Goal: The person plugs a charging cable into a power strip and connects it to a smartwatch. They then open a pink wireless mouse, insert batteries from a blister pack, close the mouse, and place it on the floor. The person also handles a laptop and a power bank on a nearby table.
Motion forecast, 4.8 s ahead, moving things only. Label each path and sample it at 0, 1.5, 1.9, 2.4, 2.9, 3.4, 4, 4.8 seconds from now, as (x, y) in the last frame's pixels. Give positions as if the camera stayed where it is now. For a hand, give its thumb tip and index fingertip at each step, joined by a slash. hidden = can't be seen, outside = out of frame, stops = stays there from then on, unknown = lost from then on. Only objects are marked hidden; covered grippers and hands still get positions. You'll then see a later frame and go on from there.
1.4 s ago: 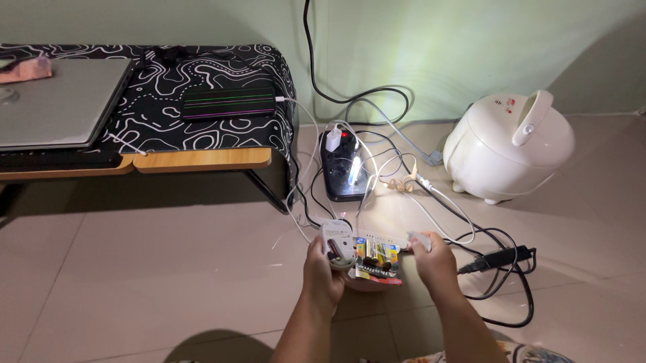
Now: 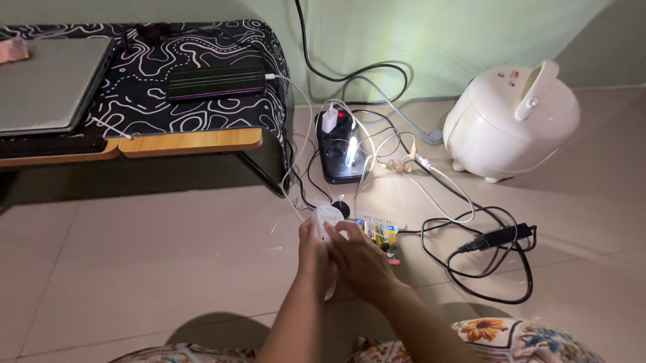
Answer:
white wireless mouse: (328, 222) (309, 216) (298, 224) (310, 249) (318, 248) (318, 247) (312, 256) (300, 274)
pink wireless mouse: (350, 260) (350, 260) (350, 260) (350, 260) hidden hidden hidden (330, 232)
alkaline battery blister pack: (381, 239) (381, 239) (381, 239) (381, 239) (381, 239) (371, 227) stops
left hand: (315, 221)/(318, 217) (289, 210)/(299, 206) (308, 223)/(287, 212) (318, 260)/(307, 240) (326, 261)/(325, 245) (324, 266)/(327, 249) (332, 247)/(324, 243) (319, 216)/(317, 209)
right hand: (332, 249)/(327, 225) (334, 248)/(345, 227) (317, 301)/(315, 284) (337, 271)/(338, 263) (349, 257)/(343, 242) (355, 261)/(346, 245) (347, 249)/(349, 241) (389, 222)/(375, 228)

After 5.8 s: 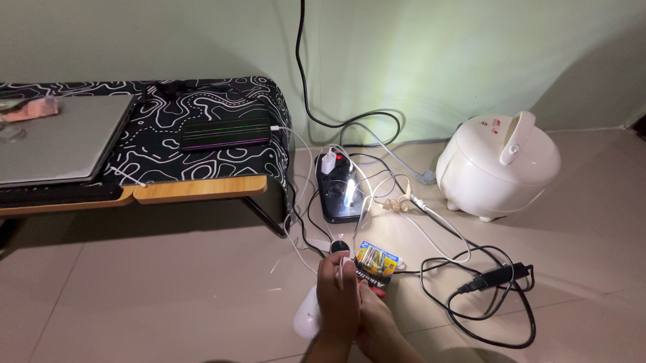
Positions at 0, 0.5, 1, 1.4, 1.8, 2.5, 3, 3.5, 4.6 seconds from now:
pink wireless mouse: (345, 274) (351, 275) (348, 274) (348, 273) (349, 273) (335, 278) (333, 280) (334, 279) (348, 256)
thin white USB cable: (302, 258) (305, 258) (298, 261) (298, 260) (311, 256) (298, 246) (288, 244) (287, 244) (293, 257)
left hand: (349, 264)/(346, 256) (361, 270)/(354, 259) (353, 269)/(351, 259) (338, 262)/(346, 253) (342, 264)/(348, 253) (313, 257)/(327, 250) (305, 256)/(321, 250) (302, 255)/(320, 247) (351, 277)/(343, 252)
right hand: (361, 281)/(343, 281) (367, 279)/(347, 286) (363, 278)/(340, 286) (367, 276)/(348, 275) (367, 279)/(345, 281) (353, 274)/(337, 268) (350, 283)/(341, 283) (354, 279)/(342, 281) (368, 276)/(362, 263)

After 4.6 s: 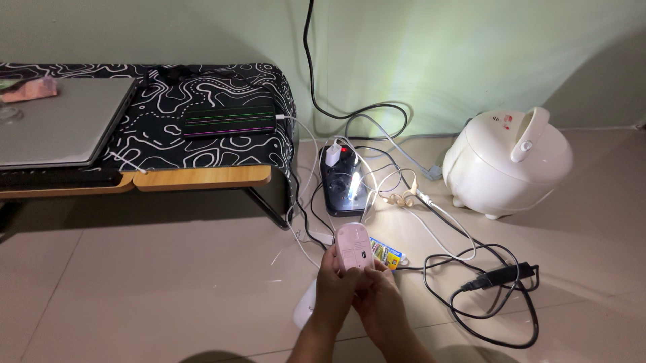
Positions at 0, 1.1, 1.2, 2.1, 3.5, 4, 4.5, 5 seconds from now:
pink wireless mouse: (353, 250) (411, 276) (408, 279) (402, 286) hidden hidden hidden hidden
left hand: (355, 270)/(347, 245) (334, 277)/(329, 267) (334, 278)/(330, 268) (333, 279)/(328, 269) (161, 133)/(184, 110) (100, 88)/(153, 60) (134, 79)/(194, 57) (203, 112)/(248, 85)
right hand: (371, 270)/(366, 256) (400, 285)/(421, 263) (399, 291)/(416, 265) (384, 302)/(411, 273) (338, 179)/(339, 153) (367, 131)/(361, 110) (423, 123)/(407, 107) (465, 128)/(443, 117)

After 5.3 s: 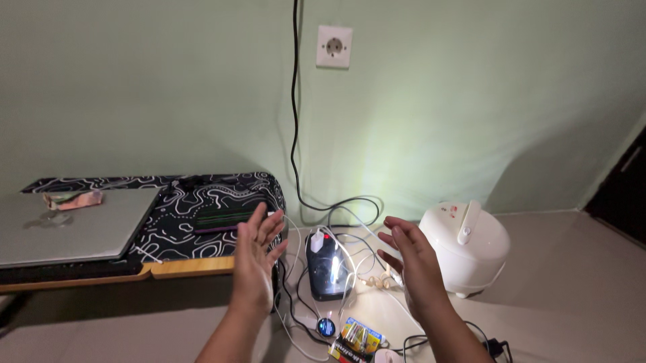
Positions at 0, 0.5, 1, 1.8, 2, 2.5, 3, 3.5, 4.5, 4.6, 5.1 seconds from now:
USB LED light stick: (335, 270) (335, 270) (344, 270) (340, 258) (337, 236) (374, 276) (381, 312) (385, 324) stops
white charging cable: (422, 313) (422, 313) (422, 313) (422, 313) (422, 313) (422, 313) (422, 313) (418, 308) (411, 301) (409, 301) (403, 276)
left hand: (240, 224)/(264, 205) (293, 251)/(305, 241) (329, 279)/(329, 270) (337, 310)/(333, 290) (337, 311)/(331, 289) (329, 271)/(321, 256) (321, 265)/(316, 252) (321, 252)/(317, 242) (360, 246)/(350, 234) (368, 249)/(358, 238) (382, 270)/(374, 261)
right hand: (398, 230)/(388, 223) (361, 259)/(358, 254) (337, 278)/(345, 268) (334, 269)/(341, 270) (333, 242)/(340, 241) (373, 280)/(366, 269) (380, 339)/(379, 332) (354, 271)/(357, 264) (403, 267)/(406, 271) (396, 280)/(406, 274) (395, 284)/(394, 283)

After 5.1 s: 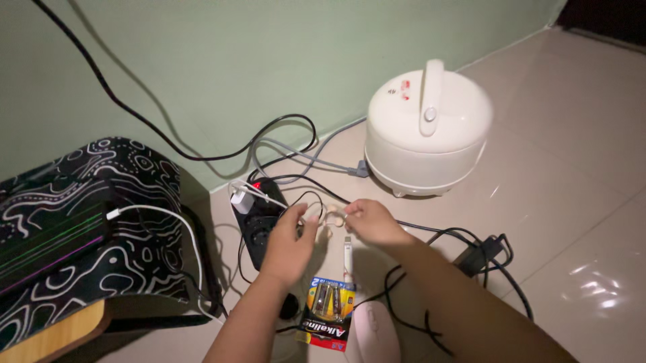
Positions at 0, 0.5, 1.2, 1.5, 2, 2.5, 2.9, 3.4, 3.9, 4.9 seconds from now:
beige ear-hook earphones: (331, 221) (315, 244) (314, 224) (317, 226) (319, 228) (321, 223) (322, 224) (325, 225) (330, 241) hidden
white charging cable: (345, 215) (350, 243) (333, 251) (333, 250) (344, 254) (345, 251) (344, 250) (347, 235) (365, 226) hidden
left hand: (314, 218)/(304, 205) (299, 223)/(301, 226) (305, 218)/(297, 197) (308, 217)/(298, 198) (324, 231)/(306, 206) (323, 234)/(317, 209) (324, 234)/(319, 209) (322, 242)/(319, 214) (327, 256)/(323, 232) (302, 239)/(284, 222)
right hand: (343, 219)/(342, 217) (344, 249)/(334, 240) (328, 259)/(327, 242) (322, 255)/(328, 245) (334, 251)/(338, 242) (333, 255)/(332, 238) (334, 254)/(332, 238) (344, 239)/(340, 225) (373, 235)/(369, 216) (339, 237)/(338, 220)

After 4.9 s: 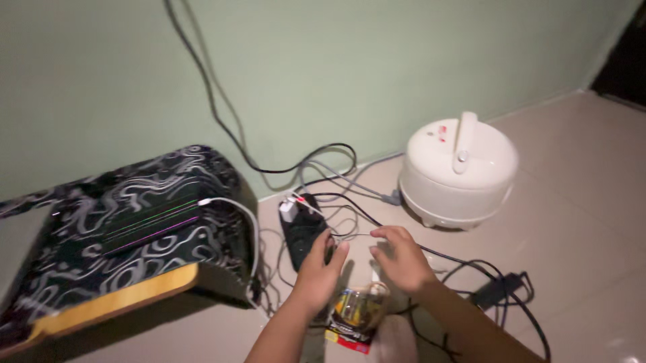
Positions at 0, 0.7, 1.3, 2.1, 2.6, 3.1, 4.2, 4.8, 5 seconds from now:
black laptop charging cable: hidden (21, 201) (21, 201) (86, 191) (70, 208) (107, 186) (124, 188) stops
left hand: (345, 245)/(327, 232) (108, 250)/(119, 229) outside outside outside outside (252, 209)/(271, 194) (312, 235)/(316, 223) (305, 236)/(312, 232)
right hand: (374, 251)/(375, 236) (154, 279)/(148, 254) (56, 227)/(57, 211) (66, 229)/(58, 217) (56, 220)/(61, 217) (77, 222)/(71, 212) (310, 200)/(313, 191) (321, 201)/(314, 197) (325, 209)/(314, 208)

